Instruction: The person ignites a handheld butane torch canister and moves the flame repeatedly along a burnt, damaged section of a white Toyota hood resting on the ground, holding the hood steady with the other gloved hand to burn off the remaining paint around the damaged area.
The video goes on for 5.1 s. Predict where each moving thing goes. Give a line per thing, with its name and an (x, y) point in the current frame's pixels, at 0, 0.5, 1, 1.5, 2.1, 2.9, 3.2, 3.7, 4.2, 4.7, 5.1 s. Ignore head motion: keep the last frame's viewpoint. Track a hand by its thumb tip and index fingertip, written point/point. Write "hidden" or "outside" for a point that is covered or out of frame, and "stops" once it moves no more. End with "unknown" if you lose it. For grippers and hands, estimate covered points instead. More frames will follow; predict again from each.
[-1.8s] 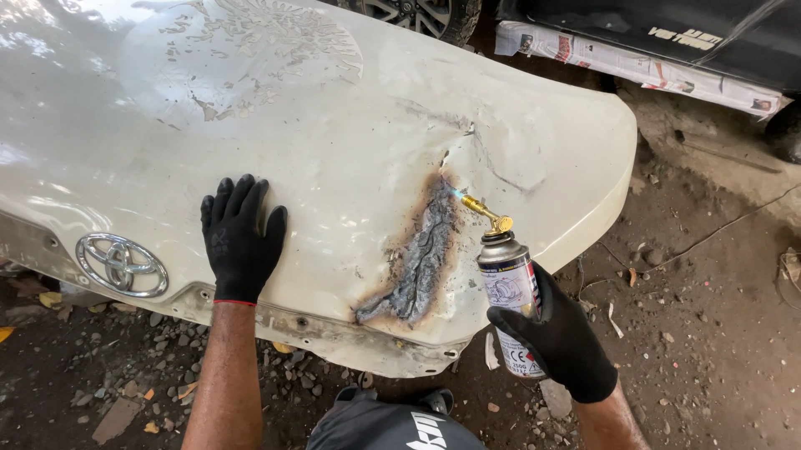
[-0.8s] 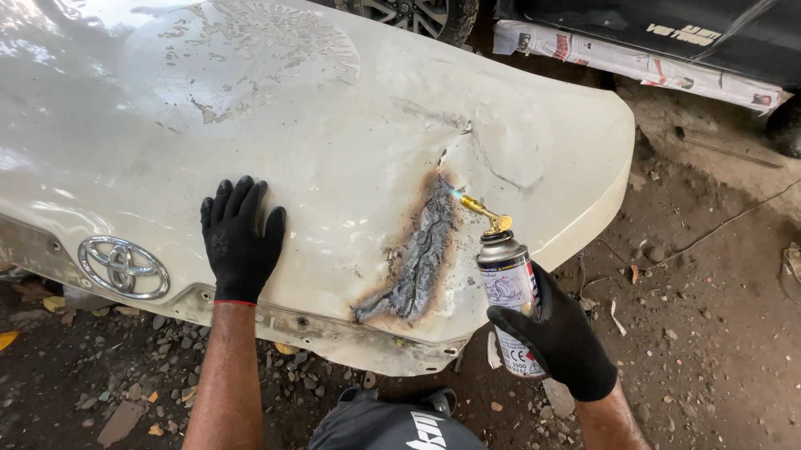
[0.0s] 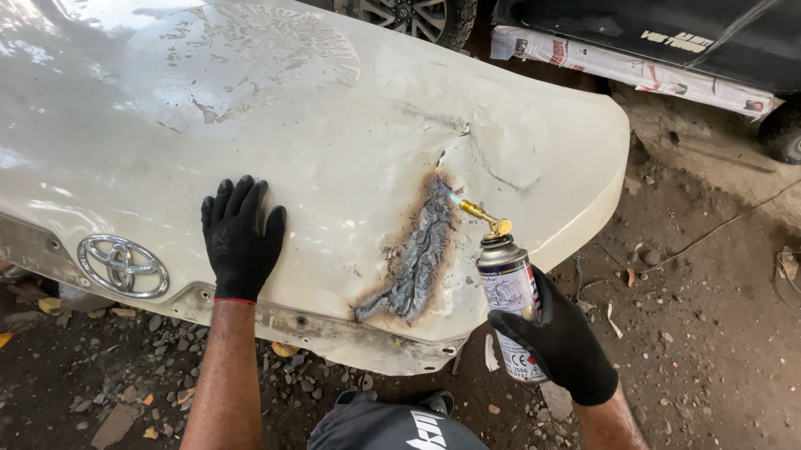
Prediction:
butane canister with brass torch head: (511, 297) (512, 302) (510, 304) (510, 301) (489, 291) (471, 283) (478, 284) (489, 288) (509, 295) (520, 300) (511, 295)
right hand: (493, 315)/(504, 278) (496, 320)/(511, 278) (495, 322)/(506, 282) (494, 320)/(509, 276) (474, 311)/(487, 272) (454, 300)/(469, 265) (461, 300)/(475, 265) (472, 304)/(489, 268) (489, 309)/(506, 270) (502, 313)/(521, 278) (493, 309)/(510, 271)

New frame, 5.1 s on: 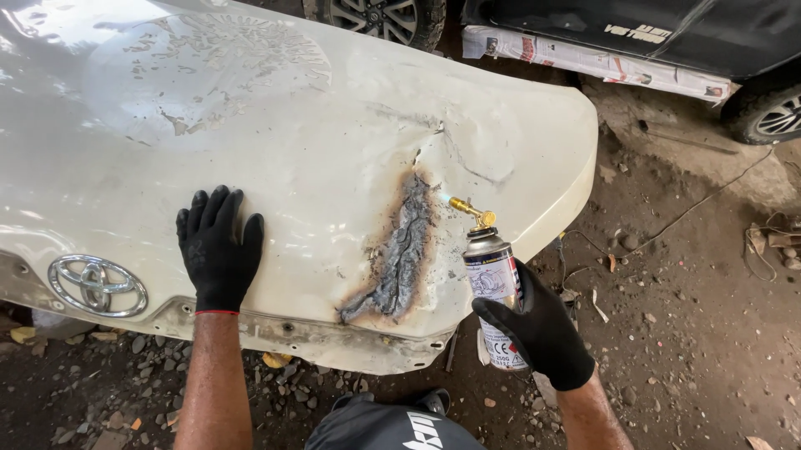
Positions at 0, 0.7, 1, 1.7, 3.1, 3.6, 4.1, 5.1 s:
butane canister with brass torch head: (492, 288) (478, 282) (473, 282) (463, 284) (464, 294) (463, 297) (468, 299) (480, 307)
right hand: (475, 302)/(490, 264) (461, 297)/(476, 261) (457, 297)/(470, 263) (447, 301)/(462, 263) (450, 312)/(463, 272) (448, 315)/(462, 272) (452, 317)/(463, 276) (463, 324)/(479, 285)

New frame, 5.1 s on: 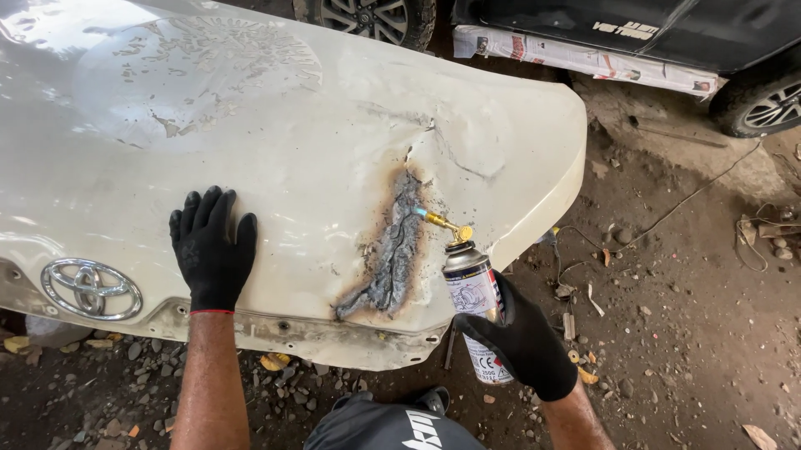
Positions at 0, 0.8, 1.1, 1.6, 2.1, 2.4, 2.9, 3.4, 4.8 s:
butane canister with brass torch head: (474, 301) (483, 306) (484, 305) (470, 304) (457, 302) (449, 302) (461, 311) (471, 327) (466, 339)
right hand: (458, 318)/(473, 280) (468, 322)/(482, 290) (468, 321)/(482, 287) (456, 323)/(469, 286) (443, 322)/(456, 278) (436, 324)/(450, 277) (449, 332)/(458, 294) (456, 348)/(469, 300) (451, 361)/(465, 312)

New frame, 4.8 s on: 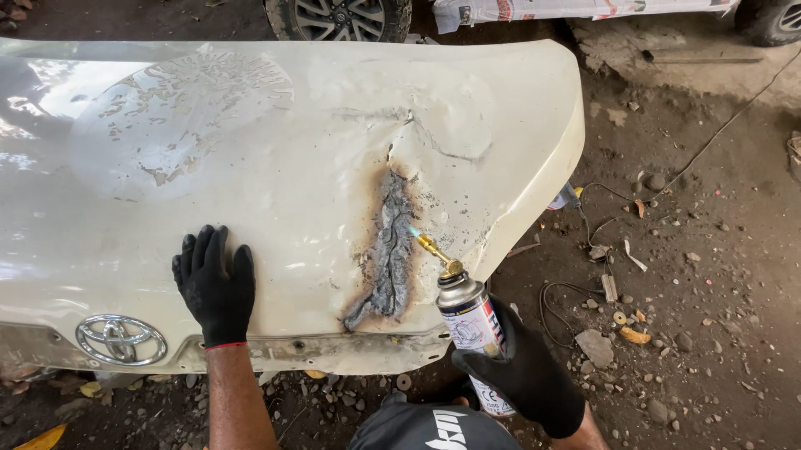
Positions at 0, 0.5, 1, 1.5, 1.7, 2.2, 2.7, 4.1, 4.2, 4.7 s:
butane canister with brass torch head: (472, 330) (468, 337) (461, 342) (468, 340) (467, 343) (495, 322) (515, 287) (523, 306) (524, 300) (525, 295)
left hand: (242, 248)/(223, 230) (245, 247)/(224, 229) (245, 246)/(225, 228) (246, 244)/(226, 228) (248, 244)/(227, 227) (242, 244)/(212, 228) (231, 257)/(190, 245) stops
right hand: (457, 356)/(468, 302) (453, 363)/(464, 306) (445, 370)/(458, 307) (455, 365)/(466, 307) (456, 372)/(465, 314) (484, 348)/(489, 301) (516, 317)/(499, 270) (532, 337)/(504, 276) (529, 333)/(504, 272) (527, 329)/(506, 269)

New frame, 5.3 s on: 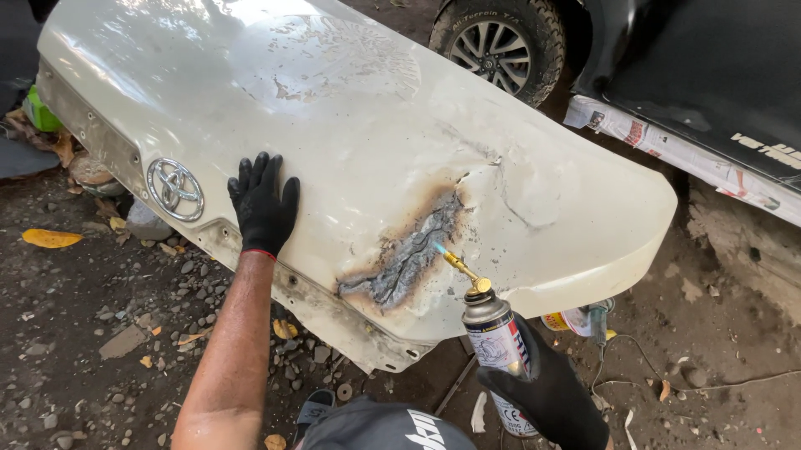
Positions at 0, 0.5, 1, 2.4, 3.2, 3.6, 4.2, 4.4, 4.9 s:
butane canister with brass torch head: (496, 349) (491, 341) (487, 324) (488, 317) (482, 326) (480, 328) (479, 333) (477, 335) (473, 337)
right hand: (477, 373)/(495, 315) (473, 362)/(492, 307) (472, 346)/(487, 299) (470, 337)/(488, 294) (468, 347)/(486, 302) (467, 351)/(487, 302) (463, 357)/(480, 306) (461, 357)/(479, 305) (458, 362)/(474, 307)

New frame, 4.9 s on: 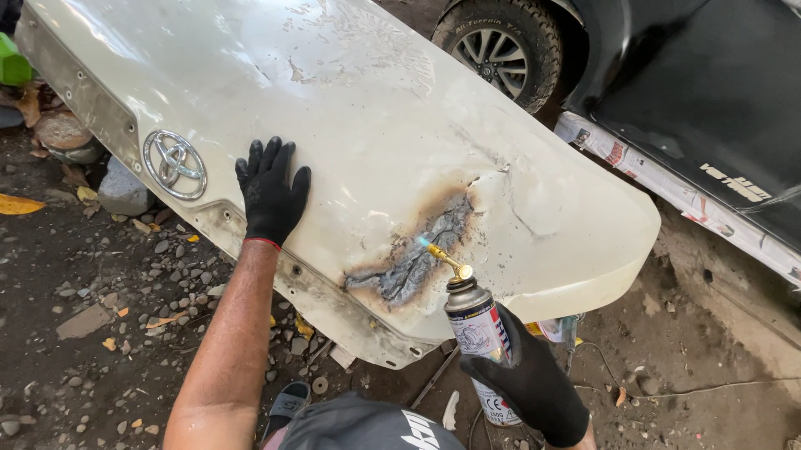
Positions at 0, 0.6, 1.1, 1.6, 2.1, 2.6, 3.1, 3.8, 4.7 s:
butane canister with brass torch head: (478, 339) (473, 342) (481, 335) (480, 337) (477, 338) (471, 341) (474, 339) (465, 350) (429, 344)
right hand: (464, 363)/(478, 310) (459, 368)/(472, 312) (466, 361)/(482, 311) (466, 358)/(482, 311) (463, 363)/(478, 310) (458, 369)/(472, 312) (461, 367)/(476, 310) (452, 377)/(466, 319) (404, 351)/(439, 318)

